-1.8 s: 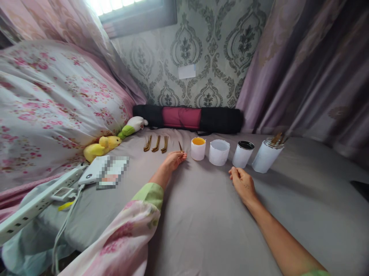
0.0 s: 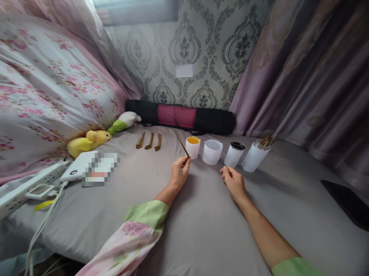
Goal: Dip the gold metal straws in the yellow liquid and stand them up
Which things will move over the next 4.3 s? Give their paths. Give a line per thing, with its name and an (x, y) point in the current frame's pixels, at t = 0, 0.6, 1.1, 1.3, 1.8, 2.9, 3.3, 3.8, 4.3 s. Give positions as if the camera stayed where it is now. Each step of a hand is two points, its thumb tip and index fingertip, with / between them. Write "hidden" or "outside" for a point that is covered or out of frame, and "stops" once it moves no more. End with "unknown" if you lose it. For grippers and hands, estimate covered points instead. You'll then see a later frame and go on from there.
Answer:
thin gold metal straw: (182, 145) (195, 140) (210, 144) (211, 152) (218, 157) (221, 167) (224, 166) stops
left hand: (191, 161)/(193, 158) (195, 164)/(199, 162) (197, 167)/(202, 165) (198, 168)/(203, 166) (199, 171)/(203, 167) (203, 174)/(205, 171) (202, 172)/(205, 171) (201, 170)/(204, 171) (205, 169)/(207, 171)
right hand: (224, 167)/(221, 172) (225, 167)/(221, 171) (224, 167)/(220, 168) (223, 167)/(219, 167) (222, 167)/(218, 165) (219, 168)/(216, 166) (219, 168)/(216, 166) (221, 167)/(218, 167) (224, 167)/(221, 166)

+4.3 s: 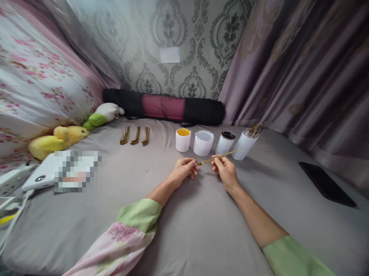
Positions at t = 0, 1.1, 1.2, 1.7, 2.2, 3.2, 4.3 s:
thin gold metal straw: (218, 158) (222, 157) (223, 157) (219, 159) (219, 159) (218, 160) (236, 158)
right hand: (216, 158)/(213, 157) (216, 159)/(213, 159) (215, 159)/(213, 159) (221, 157)/(218, 158) (234, 153)/(228, 154) (241, 151)/(237, 152) (275, 148)/(268, 150)

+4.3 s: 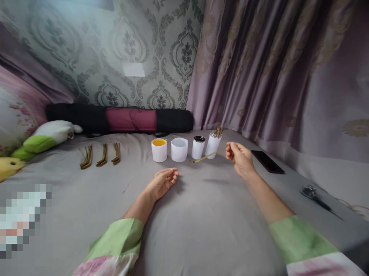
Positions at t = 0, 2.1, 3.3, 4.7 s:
thin gold metal straw: (208, 156) (230, 123) (219, 131) (218, 132)
right hand: (232, 143)/(228, 145) (248, 104)/(243, 108) (225, 124)/(222, 126) (224, 127)/(222, 127)

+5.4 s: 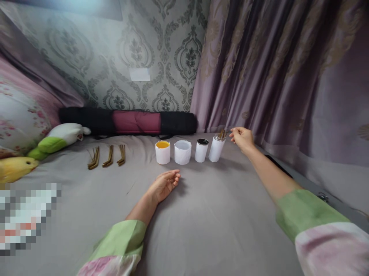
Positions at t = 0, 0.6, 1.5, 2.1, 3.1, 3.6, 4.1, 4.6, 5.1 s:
left hand: (177, 173)/(179, 171) (176, 173)/(178, 171) (176, 172)/(178, 171) (176, 173)/(178, 171) (152, 165)/(152, 165) (132, 164)/(132, 163) unknown
right hand: (232, 129)/(230, 131) (238, 131)/(234, 134) (199, 156)/(197, 161) (194, 163)/(192, 168) stops

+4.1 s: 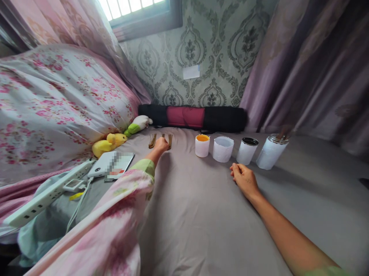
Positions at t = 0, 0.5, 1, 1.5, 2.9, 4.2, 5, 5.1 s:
thin gold metal straw: hidden hidden hidden hidden hidden (172, 141) (178, 144) (180, 146)

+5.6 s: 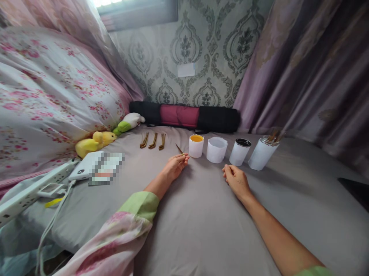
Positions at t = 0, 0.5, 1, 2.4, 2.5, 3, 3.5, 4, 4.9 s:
thin gold metal straw: (180, 150) (185, 152) (183, 144) (218, 156) (221, 157) (222, 165) (223, 165) (224, 165) (231, 164)
left hand: (186, 157)/(188, 154) (193, 159)/(195, 158) (193, 160)/(195, 157) (199, 170)/(203, 165) (200, 171)/(203, 166) (203, 172)/(205, 167) (202, 172)/(206, 169) (201, 169)/(205, 168) (209, 170)/(210, 173)
right hand: (225, 165)/(223, 171) (226, 165)/(222, 171) (225, 165)/(222, 171) (222, 165)/(217, 164) (220, 165)/(217, 163) (221, 164)/(217, 163) (222, 164)/(217, 164) (223, 164)/(219, 164) (229, 163)/(225, 165)

